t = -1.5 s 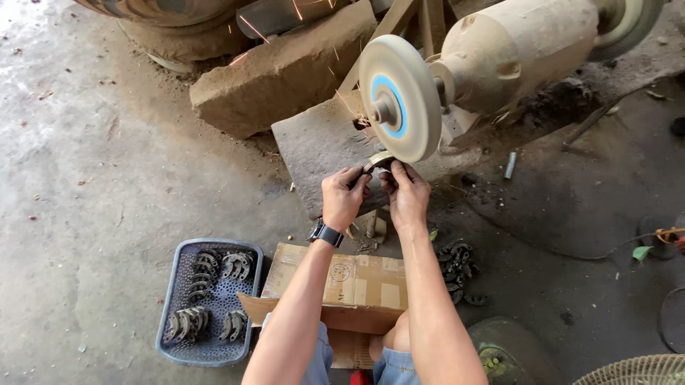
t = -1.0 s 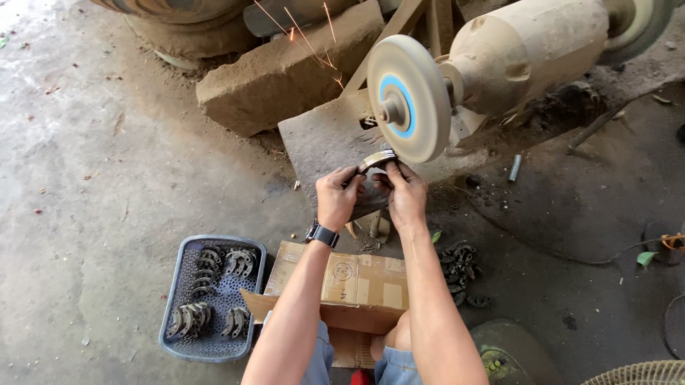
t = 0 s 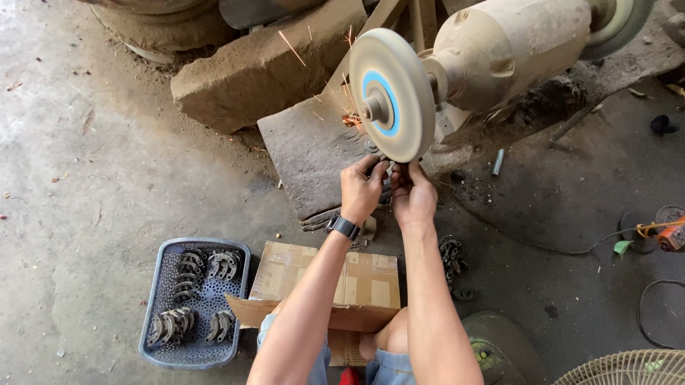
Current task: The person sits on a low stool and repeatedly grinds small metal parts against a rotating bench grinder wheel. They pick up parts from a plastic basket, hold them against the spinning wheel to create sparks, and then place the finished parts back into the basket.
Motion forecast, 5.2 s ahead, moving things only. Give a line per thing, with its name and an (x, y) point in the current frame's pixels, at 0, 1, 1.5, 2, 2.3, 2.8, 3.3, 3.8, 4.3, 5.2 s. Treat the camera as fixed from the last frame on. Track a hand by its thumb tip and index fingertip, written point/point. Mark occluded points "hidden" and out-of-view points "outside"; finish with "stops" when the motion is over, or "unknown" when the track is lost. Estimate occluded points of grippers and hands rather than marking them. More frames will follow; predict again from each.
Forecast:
curved metal clutch shoe: (394, 163) (391, 160) (398, 162) (389, 160) (390, 162) (375, 159) (379, 158) (376, 160) (406, 163) (380, 164)
left hand: (385, 163)/(383, 157) (381, 168)/(378, 159) (391, 169)/(389, 163) (381, 166)/(379, 160) (374, 171)/(372, 163) (359, 171)/(356, 160) (362, 171)/(360, 161) (365, 174)/(361, 166) (393, 162)/(393, 160) (363, 179)/(362, 169)
right hand: (415, 160)/(406, 156) (413, 162)/(404, 159) (423, 161)/(414, 158) (411, 159)/(407, 156) (408, 166)/(402, 164) (390, 163)/(382, 159) (393, 164)/(386, 159) (392, 161)/(386, 157) (425, 171)/(416, 169) (394, 167)/(386, 162)

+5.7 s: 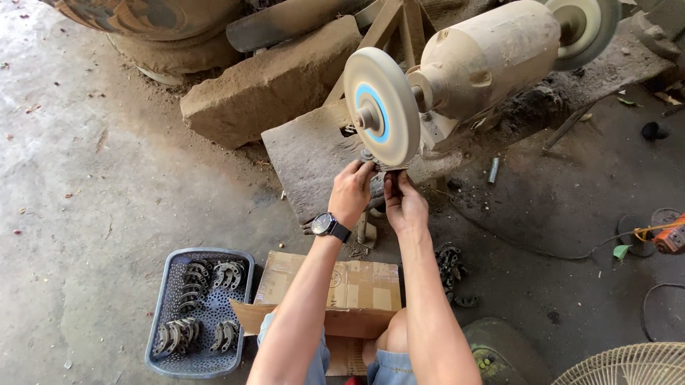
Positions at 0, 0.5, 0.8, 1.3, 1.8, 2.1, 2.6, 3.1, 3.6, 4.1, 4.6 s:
curved metal clutch shoe: (386, 168) (365, 167) (331, 189) (217, 249) (145, 297) (172, 302) (183, 298) (184, 300) (179, 297) hidden hidden
left hand: (371, 173)/(375, 165) (347, 181)/(347, 174) (320, 217)/(317, 202) (229, 276)/(223, 259) (155, 311)/(146, 304) (178, 321)/(174, 313) (194, 314)/(194, 312) (192, 315)/(189, 310) (192, 308)/(186, 307) (224, 252)/(217, 240) (471, 245)/(472, 225)
right hand: (405, 173)/(400, 168) (382, 169)/(376, 165) (346, 179)/(340, 179) (217, 236)/(212, 232) (135, 291)/(134, 281) (143, 296)/(144, 285) (149, 297)/(151, 286) (153, 302)/(153, 289) (155, 298)/(154, 285) (242, 254)/(247, 246) (483, 230)/(487, 230)

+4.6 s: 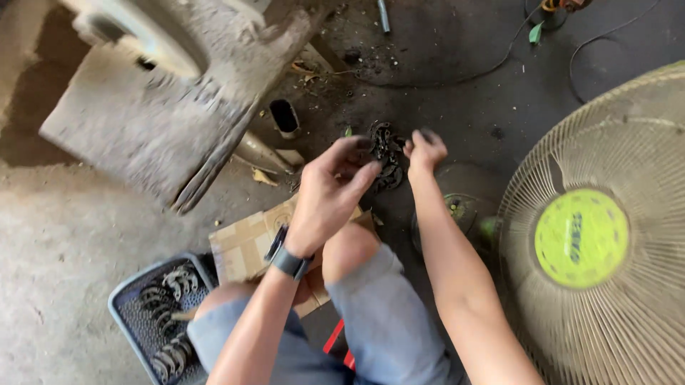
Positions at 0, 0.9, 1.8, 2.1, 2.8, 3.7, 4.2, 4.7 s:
curved metal clutch shoe: hidden (375, 148) (238, 158) (224, 166) (223, 166) (233, 167) (238, 166) (230, 170)
left hand: (375, 168)/(368, 142) (333, 159)/(327, 144) (220, 181)/(220, 174) (208, 183)/(205, 179) (210, 180)/(203, 174) (222, 176)/(215, 168) (227, 176)/(221, 166) (217, 179)/(210, 170)
right hand: (415, 132)/(419, 129) (376, 152)/(381, 147) (265, 152)/(261, 148) (255, 155)/(252, 146) (249, 154)/(243, 147) (255, 151)/(251, 142) (258, 148)/(253, 141) (252, 152)/(249, 144)

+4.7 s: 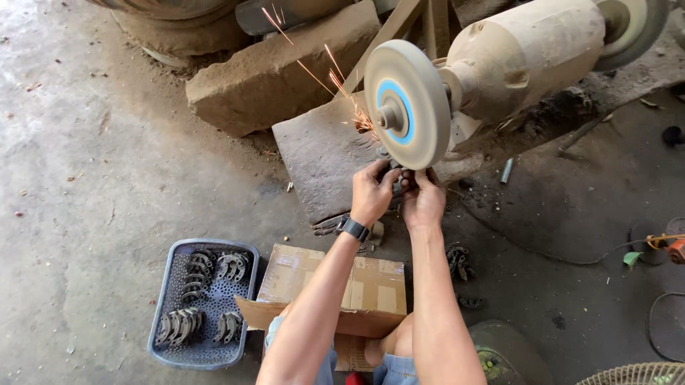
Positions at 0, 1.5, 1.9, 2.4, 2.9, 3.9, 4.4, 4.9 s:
curved metal clutch shoe: (399, 168) (396, 163) (402, 165) (399, 168) (390, 164) (384, 162) (389, 160) (393, 163)
left hand: (396, 170)/(393, 161) (389, 173)/(386, 162) (395, 169)/(391, 160) (394, 179)/(389, 169) (382, 174)/(381, 164) (369, 175)/(368, 163) (379, 177)/(378, 166) (385, 176)/(383, 163)
right hand: (419, 165)/(418, 158) (416, 164)/(412, 156) (422, 163)/(420, 156) (419, 166)/(417, 158) (407, 162)/(404, 156) (396, 165)/(392, 159) (403, 163)/(400, 157) (410, 164)/(408, 157)

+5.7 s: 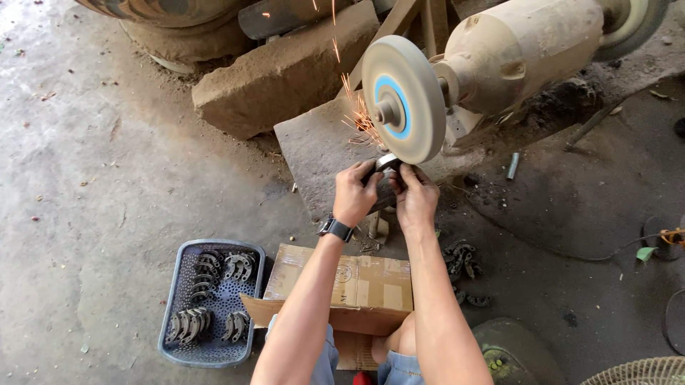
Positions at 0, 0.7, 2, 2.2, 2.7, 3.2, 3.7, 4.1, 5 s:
curved metal clutch shoe: (385, 164) (384, 164) (380, 163) (375, 160) (377, 159) (374, 160) (375, 159) (370, 158) (379, 160)
left hand: (379, 175)/(377, 162) (372, 180)/(371, 171) (374, 174)/(371, 163) (366, 175)/(364, 165) (361, 174)/(361, 162) (366, 175)/(362, 167) (365, 174)/(362, 163) (356, 173)/(354, 161) (368, 175)/(366, 163)
right hand: (406, 165)/(405, 160) (398, 168)/(394, 163) (400, 162)/(398, 156) (391, 162)/(388, 157) (390, 162)/(384, 159) (388, 162)/(386, 158) (389, 162)/(386, 157) (382, 161)/(377, 158) (392, 164)/(388, 160)

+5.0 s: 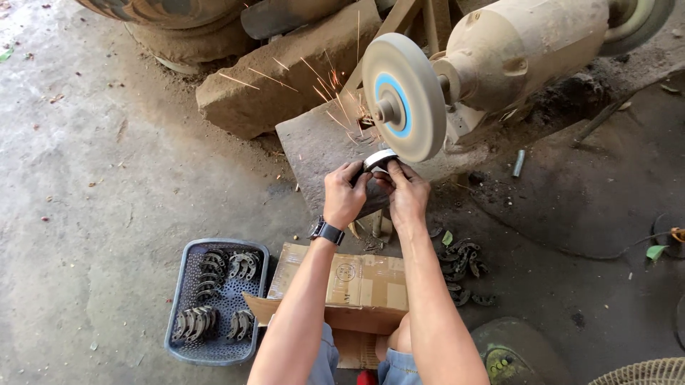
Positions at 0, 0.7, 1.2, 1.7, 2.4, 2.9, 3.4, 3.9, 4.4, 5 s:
curved metal clutch shoe: (379, 159) (373, 158) (394, 165) (396, 167) (390, 162) (404, 167) (406, 167) (396, 167) (403, 168) (380, 162)
left hand: (368, 174)/(365, 163) (356, 172)/(355, 159) (388, 175)/(382, 174) (390, 177)/(387, 175) (382, 176)/(378, 168) (403, 171)/(404, 165) (402, 170)/(399, 164) (390, 178)/(385, 172) (398, 174)/(393, 163) (366, 175)/(362, 164)
right hand: (391, 163)/(388, 160) (385, 163)/(379, 160) (417, 165)/(413, 159) (415, 163)/(411, 156) (406, 160)/(402, 156) (427, 158)/(421, 153) (427, 158)/(422, 155) (417, 163)/(413, 156) (422, 159)/(418, 154) (393, 165)/(388, 161)

